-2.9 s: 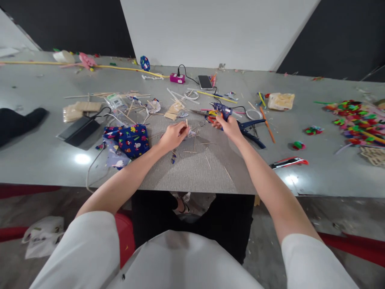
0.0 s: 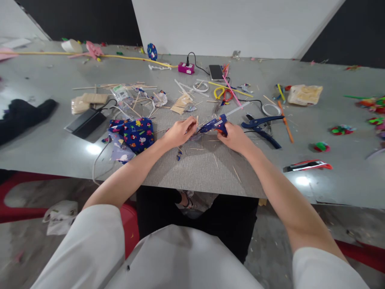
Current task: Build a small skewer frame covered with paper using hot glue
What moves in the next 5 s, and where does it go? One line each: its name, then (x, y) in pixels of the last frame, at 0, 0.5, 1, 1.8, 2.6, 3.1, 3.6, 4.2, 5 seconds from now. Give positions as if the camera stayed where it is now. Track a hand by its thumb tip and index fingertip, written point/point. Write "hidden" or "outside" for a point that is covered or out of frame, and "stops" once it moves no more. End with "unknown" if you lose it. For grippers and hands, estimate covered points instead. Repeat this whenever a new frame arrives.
blue hot glue gun: (215, 124) (215, 123) (215, 124) (215, 124) (223, 117) stops
short wooden skewer piece: (212, 140) (212, 140) (212, 140) (212, 140) (212, 140) (212, 140) (212, 140) (210, 130) (203, 132)
right hand: (218, 134)/(219, 131) (218, 133)/(218, 130) (219, 133)/(218, 130) (220, 133)/(219, 129) (224, 127)/(226, 125) (222, 124)/(232, 119) (217, 142)/(218, 142) (215, 131)/(211, 131) (207, 136)/(202, 137)

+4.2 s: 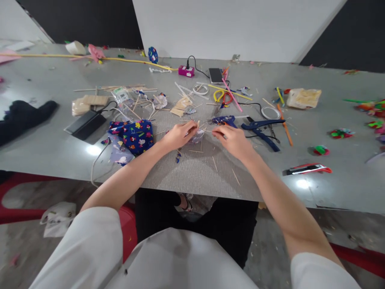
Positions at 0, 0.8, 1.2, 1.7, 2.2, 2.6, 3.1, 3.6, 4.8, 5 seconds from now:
blue hot glue gun: (225, 120) (225, 120) (225, 120) (225, 120) (225, 120) (225, 120) (225, 121) (226, 114) (213, 123) (213, 123)
short wooden skewer piece: (209, 132) (202, 135) hidden hidden hidden hidden hidden hidden hidden hidden
right hand: (214, 133)/(210, 134) (206, 138)/(201, 139) (205, 139)/(201, 139) (205, 139)/(201, 139) (207, 140)/(202, 138) (207, 142)/(202, 140) (223, 126)/(232, 124) (224, 123)/(230, 122) (217, 130)/(217, 125) (217, 130)/(217, 126)

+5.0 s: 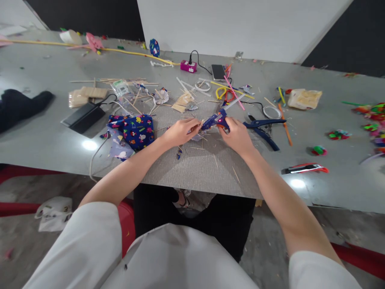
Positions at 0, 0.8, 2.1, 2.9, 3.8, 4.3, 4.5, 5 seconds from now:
blue hot glue gun: (215, 120) (216, 120) (219, 120) (220, 120) (229, 116) (232, 116) (234, 115) (228, 122)
paper-covered skewer frame: (199, 135) (199, 135) (200, 134) (200, 133) (201, 132) (201, 128) (200, 127) (197, 118)
left hand: (199, 128)/(201, 130) (200, 128)/(200, 130) (199, 128)/(200, 130) (199, 128)/(200, 129) (199, 128)/(201, 129) (198, 125)/(200, 125) (197, 124)/(200, 123) (191, 118)/(197, 115)
right hand: (219, 127)/(219, 123) (220, 127)/(220, 123) (223, 128)/(223, 123) (225, 129)/(223, 123) (228, 123)/(233, 125) (230, 126)/(236, 126) (232, 126)/(239, 124) (230, 128)/(235, 125)

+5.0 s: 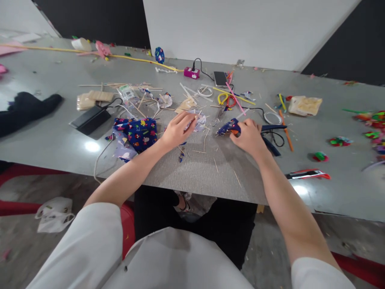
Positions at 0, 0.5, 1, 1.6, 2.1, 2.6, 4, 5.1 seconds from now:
paper-covered skewer frame: (200, 123) (204, 126) (205, 128) (206, 126) (207, 129) (209, 129) (211, 133) (210, 133)
left hand: (194, 123)/(199, 119) (200, 130)/(207, 126) (201, 131)/(207, 128) (201, 131)/(207, 128) (201, 132)/(207, 129) (205, 139)/(211, 135) stops
right hand: (232, 132)/(237, 130) (213, 139)/(209, 135) (214, 139)/(208, 137) (215, 138)/(210, 136) (212, 136)/(213, 132) (209, 137)/(209, 139) (210, 136)/(213, 139) (211, 136)/(214, 137)

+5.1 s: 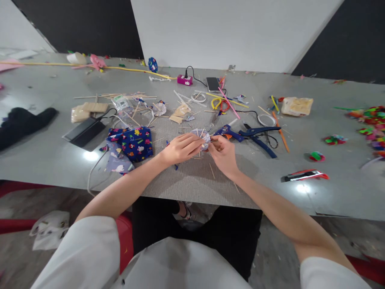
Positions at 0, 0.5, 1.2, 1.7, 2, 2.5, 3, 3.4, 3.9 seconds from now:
paper-covered skewer frame: (203, 140) (202, 138) (200, 137) (200, 137) (199, 137) (198, 136) (196, 134) (195, 133) (193, 132)
left hand: (200, 147)/(206, 144) (198, 145)/(204, 141) (197, 143)/(203, 140) (197, 142)/(202, 139) (196, 141)/(201, 138) (195, 139)/(201, 136) (193, 136)/(198, 134) (193, 134)/(197, 133) (190, 132)/(194, 132)
right hand: (204, 142)/(207, 143) (206, 141)/(208, 143) (204, 142)/(207, 144) (205, 143)/(208, 144) (205, 143)/(208, 145) (206, 143)/(209, 144) (209, 141)/(211, 143) (212, 139)/(213, 142) (217, 135)/(218, 138)

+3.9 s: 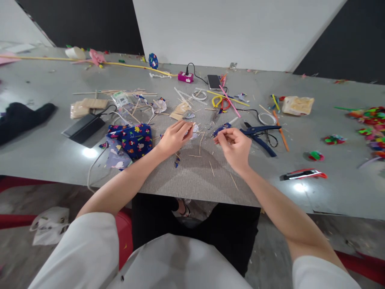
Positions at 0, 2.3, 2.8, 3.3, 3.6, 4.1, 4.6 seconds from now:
dark blue cutting pliers: (256, 133) (249, 139) (255, 136) (261, 122) (266, 111) (272, 106) (230, 124)
right hand: (218, 133)/(219, 136) (249, 148)/(257, 133) (248, 145)/(262, 135) unknown

